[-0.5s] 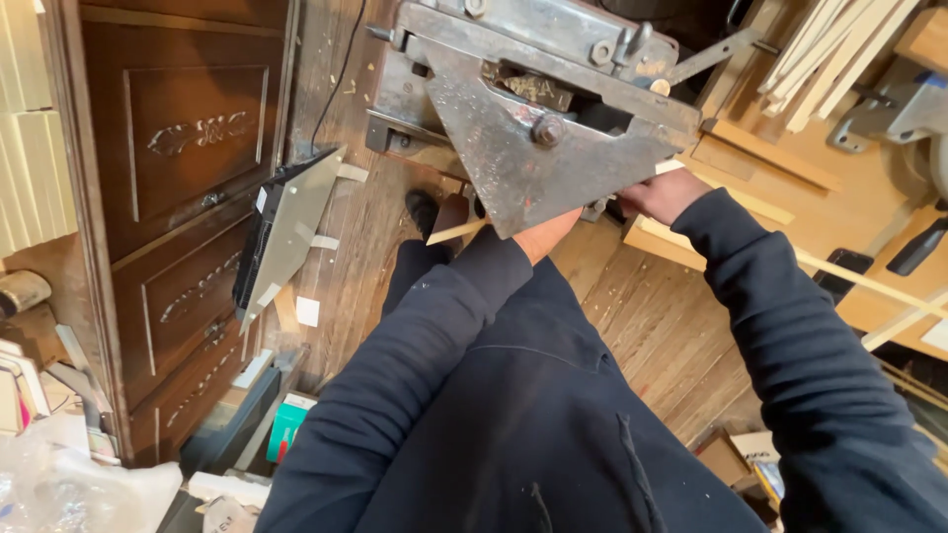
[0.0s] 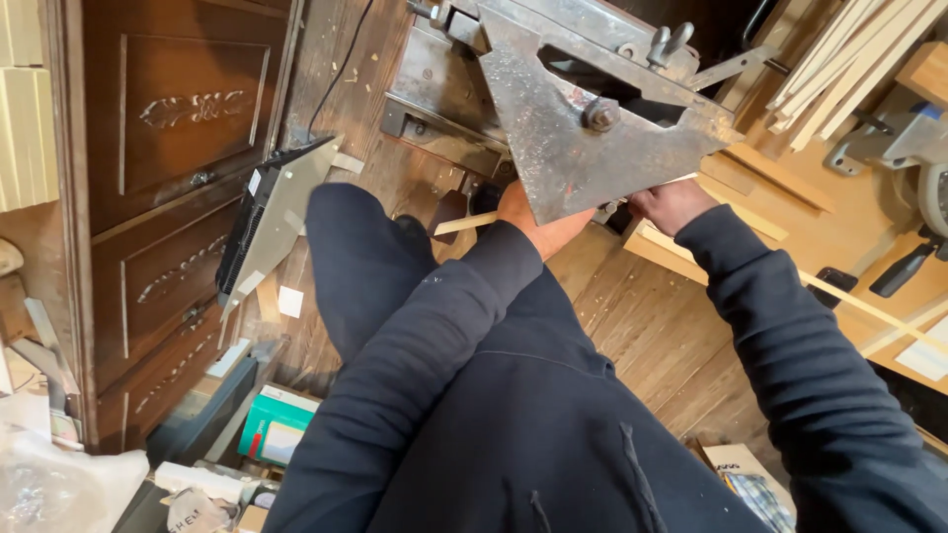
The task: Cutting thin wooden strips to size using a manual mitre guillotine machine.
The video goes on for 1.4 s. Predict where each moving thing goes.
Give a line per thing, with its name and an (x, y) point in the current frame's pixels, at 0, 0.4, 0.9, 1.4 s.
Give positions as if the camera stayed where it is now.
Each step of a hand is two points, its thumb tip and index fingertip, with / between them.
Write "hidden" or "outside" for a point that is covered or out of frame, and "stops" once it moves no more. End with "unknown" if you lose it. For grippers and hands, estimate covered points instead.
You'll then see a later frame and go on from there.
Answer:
left hand: (598, 187)/(595, 165) (583, 175)/(600, 164) (547, 159)/(560, 142) (588, 181)/(583, 179)
right hand: (630, 191)/(622, 174) (628, 190)/(620, 174) (631, 195)/(627, 186) (632, 182)/(629, 192)

